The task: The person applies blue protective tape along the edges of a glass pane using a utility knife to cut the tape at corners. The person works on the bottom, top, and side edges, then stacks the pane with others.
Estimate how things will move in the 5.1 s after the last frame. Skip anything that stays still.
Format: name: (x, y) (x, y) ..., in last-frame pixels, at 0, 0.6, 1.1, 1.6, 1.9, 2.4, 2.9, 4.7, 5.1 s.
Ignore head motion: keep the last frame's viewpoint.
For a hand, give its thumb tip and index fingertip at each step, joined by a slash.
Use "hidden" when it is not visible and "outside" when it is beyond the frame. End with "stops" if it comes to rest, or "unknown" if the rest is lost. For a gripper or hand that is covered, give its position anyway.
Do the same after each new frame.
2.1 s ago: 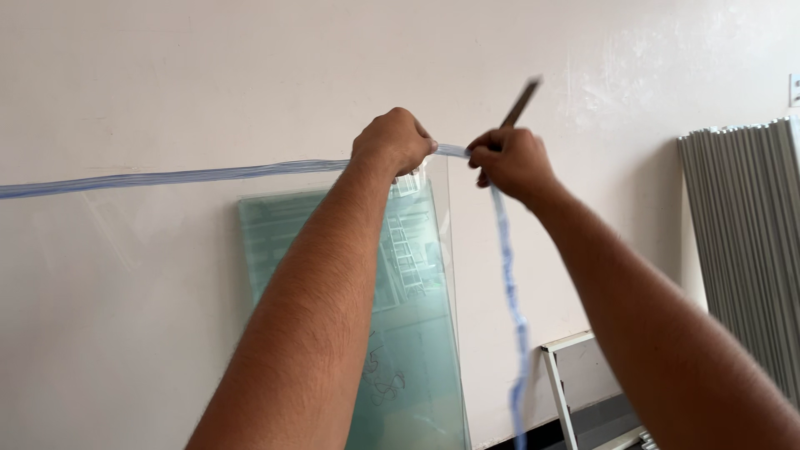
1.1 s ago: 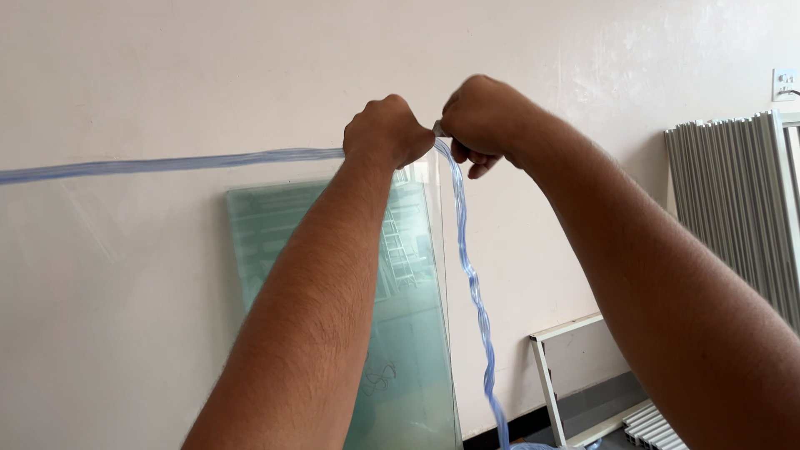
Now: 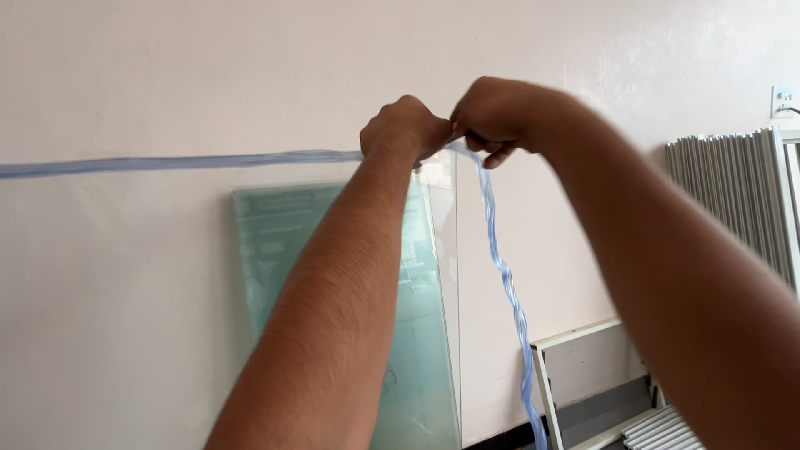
large clear glass pane: (215, 328) (221, 325) (217, 323) (218, 326) (216, 327) (220, 325) (212, 321) (233, 363) (274, 363)
translucent blue edging strip: (465, 150) (471, 149) (457, 148) (472, 157) (459, 150) (465, 166) (442, 149) (465, 188) (496, 275)
flat metal cutting blade: (455, 132) (454, 135) (458, 130) (455, 137) (455, 135) (488, 126) (515, 118) (526, 214) (557, 384)
left hand: (445, 134)/(427, 148) (461, 129)/(428, 146) (465, 124)/(425, 145) (456, 127)/(427, 147) (444, 130)/(428, 147) (437, 134)/(422, 146) (410, 166)/(420, 153) (384, 190)/(331, 164) (345, 183)/(298, 162)
right hand: (462, 134)/(461, 141) (464, 129)/(453, 140) (471, 121)/(458, 125) (460, 132)/(454, 143) (462, 134)/(455, 141) (457, 126)/(447, 136) (450, 157)/(456, 154) (458, 205)/(459, 207) (536, 410)/(536, 425)

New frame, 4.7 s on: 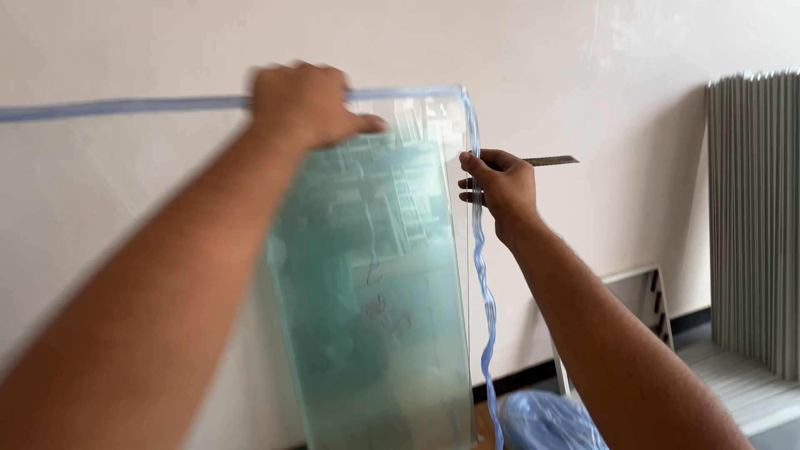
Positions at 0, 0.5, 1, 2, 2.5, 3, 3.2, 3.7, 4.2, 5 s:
large clear glass pane: (238, 306) (276, 307) (229, 331) (248, 323) (259, 391) outside outside outside outside outside
translucent blue edging strip: (474, 138) (502, 229) (481, 189) (481, 320) (403, 339) (276, 369) outside outside outside outside
flat metal cutting blade: (535, 162) (566, 344) hidden hidden outside outside outside outside outside hidden
left hand: (386, 138)/(333, 110) (343, 129)/(296, 107) (339, 166)/(281, 118) unknown
right hand: (465, 156)/(469, 159) (542, 368)/(540, 382) (480, 250)/(481, 241) (451, 348)/(452, 356) unknown

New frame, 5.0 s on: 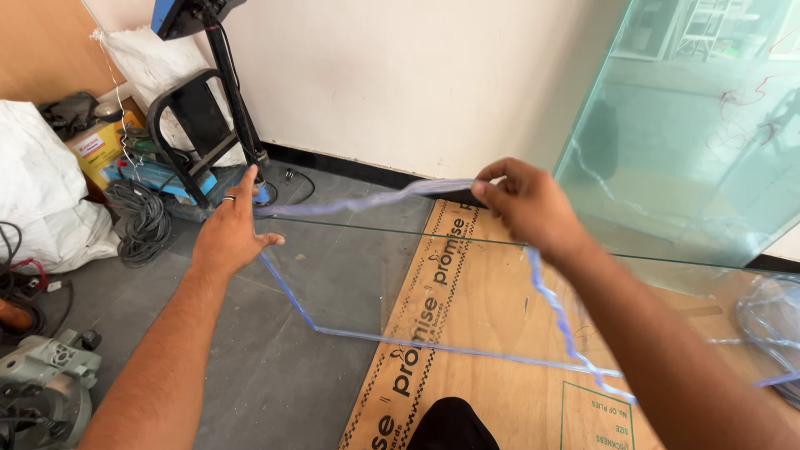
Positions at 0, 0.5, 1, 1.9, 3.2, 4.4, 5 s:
large clear glass pane: (512, 306) (506, 299) (509, 292) (519, 294) (523, 292) (480, 285) (506, 268)
translucent blue edging strip: (425, 189) (411, 183) (427, 187) (419, 188) (431, 194) (421, 213) (429, 179)
left hand: (284, 244)/(251, 170) (283, 245)/(268, 192) (314, 239)/(302, 201) (339, 233)/(335, 198) (378, 237)/(377, 191) (374, 233)/(367, 193) (371, 209)/(365, 153)
right hand: (477, 191)/(482, 191) (459, 173)/(466, 184) (470, 159)/(476, 182) (459, 175)/(472, 179) (462, 191)/(468, 187) (451, 220)/(460, 213) (467, 166)/(470, 196)

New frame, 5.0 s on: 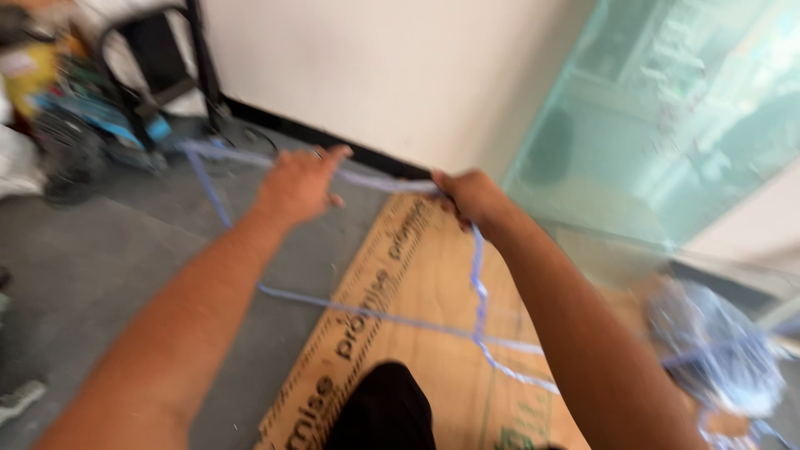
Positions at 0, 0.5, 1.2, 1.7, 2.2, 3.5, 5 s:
large clear glass pane: (462, 278) (468, 305) (477, 305) (470, 305) (474, 313) (464, 304) (480, 296)
translucent blue edging strip: (400, 185) (402, 203) (413, 212) (413, 240) (424, 213) (477, 238) (491, 221)
left hand: (340, 207)/(341, 152) (348, 241)/(343, 171) (345, 237)/(357, 188) (365, 243)/(367, 199) (387, 258)/(387, 216) (418, 252)/(425, 206) (449, 259)/(453, 216)
right hand: (436, 177)/(436, 206) (435, 203)/(440, 203) (446, 217)/(451, 209) (444, 268)/(451, 248) (457, 202)/(462, 205) (535, 264)/(533, 264) (523, 217)/(525, 215)

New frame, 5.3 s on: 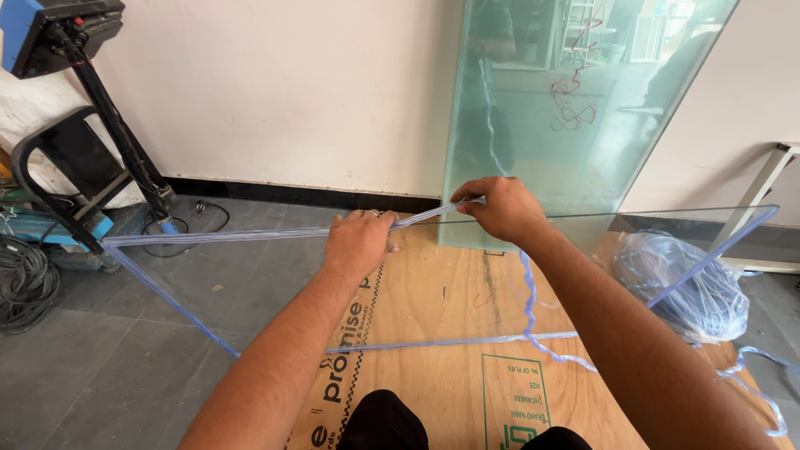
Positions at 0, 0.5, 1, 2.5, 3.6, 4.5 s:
large clear glass pane: (431, 283) (424, 279) (420, 271) (463, 274) (422, 255) (431, 269)
translucent blue edging strip: (431, 212) (450, 233) (461, 206) (501, 202) (495, 196) (459, 193)
left hand: (396, 249)/(389, 223) (422, 250)/(415, 218) (420, 237)/(411, 212) (424, 239)/(425, 193) (439, 226)/(432, 178) (453, 225)/(431, 169)
right hand: (462, 208)/(458, 201) (474, 247)/(471, 234) (491, 200)/(494, 200) (551, 204)/(553, 200) (531, 211)/(548, 181) (476, 192)/(470, 186)

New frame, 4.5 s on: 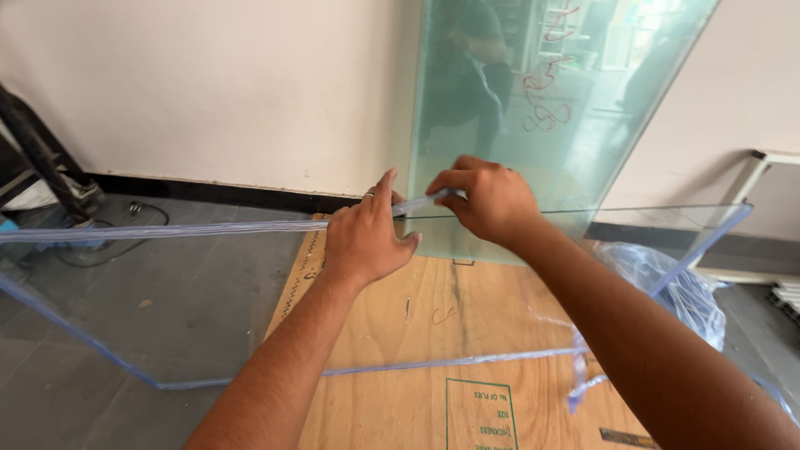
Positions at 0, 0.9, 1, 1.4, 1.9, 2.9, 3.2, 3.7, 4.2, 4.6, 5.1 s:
large clear glass pane: (388, 294) (396, 291) (401, 291) (408, 298) (411, 295) (412, 294) stops
translucent blue edging strip: (422, 202) (501, 193) (507, 184) (506, 197) (503, 183) (513, 212) (520, 200) (509, 203) (502, 210) (498, 192) (498, 188)
left hand: (415, 241)/(389, 174) (431, 240)/(418, 196) (435, 239)/(425, 195) (434, 249)/(419, 206) (428, 249)/(417, 188) (462, 247)/(445, 205) (460, 246)/(441, 205) (458, 244)/(446, 194) (458, 244)/(445, 193) (460, 244)/(451, 202) (448, 242)/(452, 191)
right hand: (442, 203)/(435, 195) (562, 182)/(548, 167) (570, 166)/(562, 166) (561, 178)/(559, 187) (553, 159)/(558, 172) (566, 229)/(562, 209) (567, 201)/(562, 174) (557, 205)/(554, 211) (541, 207)/(546, 202) (539, 173)/(540, 174) (541, 171)/(543, 175)

